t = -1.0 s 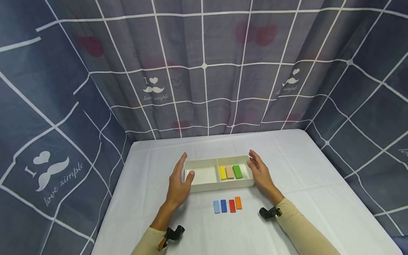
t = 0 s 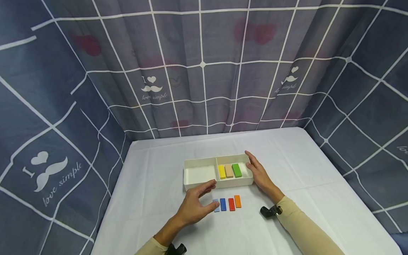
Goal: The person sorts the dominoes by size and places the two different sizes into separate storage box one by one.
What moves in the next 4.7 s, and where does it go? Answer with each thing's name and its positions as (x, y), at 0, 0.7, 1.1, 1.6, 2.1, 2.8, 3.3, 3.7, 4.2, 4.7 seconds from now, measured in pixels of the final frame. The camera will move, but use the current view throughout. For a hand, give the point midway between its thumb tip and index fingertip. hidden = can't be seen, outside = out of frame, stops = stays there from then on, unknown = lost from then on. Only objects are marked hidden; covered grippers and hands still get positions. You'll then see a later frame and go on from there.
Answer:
small light blue domino: (216, 205) (216, 205) (216, 205) (216, 205) (217, 205) (216, 205) (214, 199) (212, 193) (208, 183) (207, 176)
left hand: (217, 194) (217, 203) (216, 205) (217, 206) (218, 206) (217, 205) (215, 199) (214, 194) (209, 184) (208, 176)

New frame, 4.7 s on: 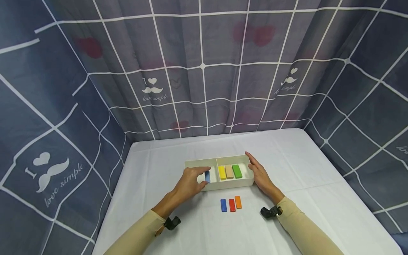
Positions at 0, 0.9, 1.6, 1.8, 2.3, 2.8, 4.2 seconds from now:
left hand: (208, 176) (209, 169) (213, 170) (213, 170) (213, 172) (213, 174) (218, 169)

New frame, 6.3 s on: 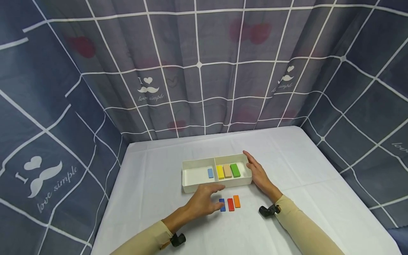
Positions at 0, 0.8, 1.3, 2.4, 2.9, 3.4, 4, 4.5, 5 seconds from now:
small dark blue domino: (222, 205) (222, 205) (222, 205) (222, 205) (221, 203) (221, 193) (212, 178) (204, 171) (204, 171)
left hand: (224, 199) (225, 204) (224, 205) (225, 206) (224, 204) (223, 194) (213, 178) (206, 172) (205, 171)

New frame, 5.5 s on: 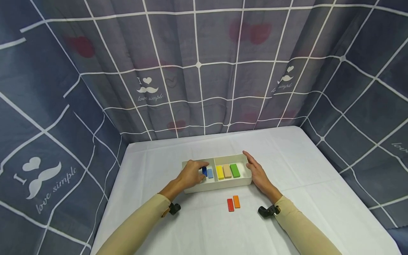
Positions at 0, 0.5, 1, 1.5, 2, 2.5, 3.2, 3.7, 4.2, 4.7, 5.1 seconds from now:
left hand: (206, 172) (206, 173) (206, 174) (207, 172) (212, 172) (219, 175) (225, 184) (227, 194) (232, 204) stops

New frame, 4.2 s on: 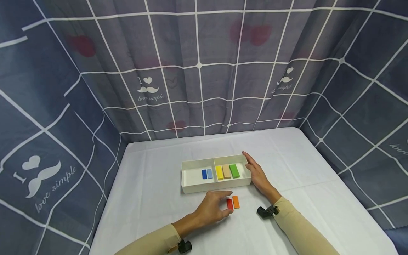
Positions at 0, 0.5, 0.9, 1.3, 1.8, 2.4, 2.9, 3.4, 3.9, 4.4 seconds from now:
small red domino: (229, 205) (229, 205) (230, 205) (231, 205) (229, 204) (227, 196) (223, 190) (216, 180) (207, 173) (201, 171)
left hand: (232, 205) (232, 205) (233, 207) (232, 207) (231, 205) (228, 197) (225, 190) (217, 180) (207, 173) (200, 170)

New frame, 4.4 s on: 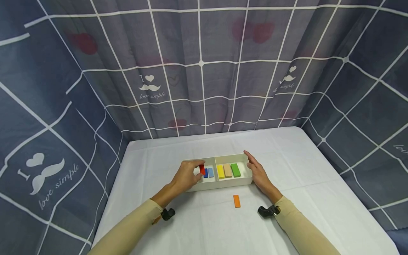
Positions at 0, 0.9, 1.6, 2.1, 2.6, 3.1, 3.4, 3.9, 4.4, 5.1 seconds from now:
left hand: (202, 169) (201, 172) (200, 174) (201, 174) (204, 174) (204, 173) (207, 171) (214, 170) (221, 174) (228, 180)

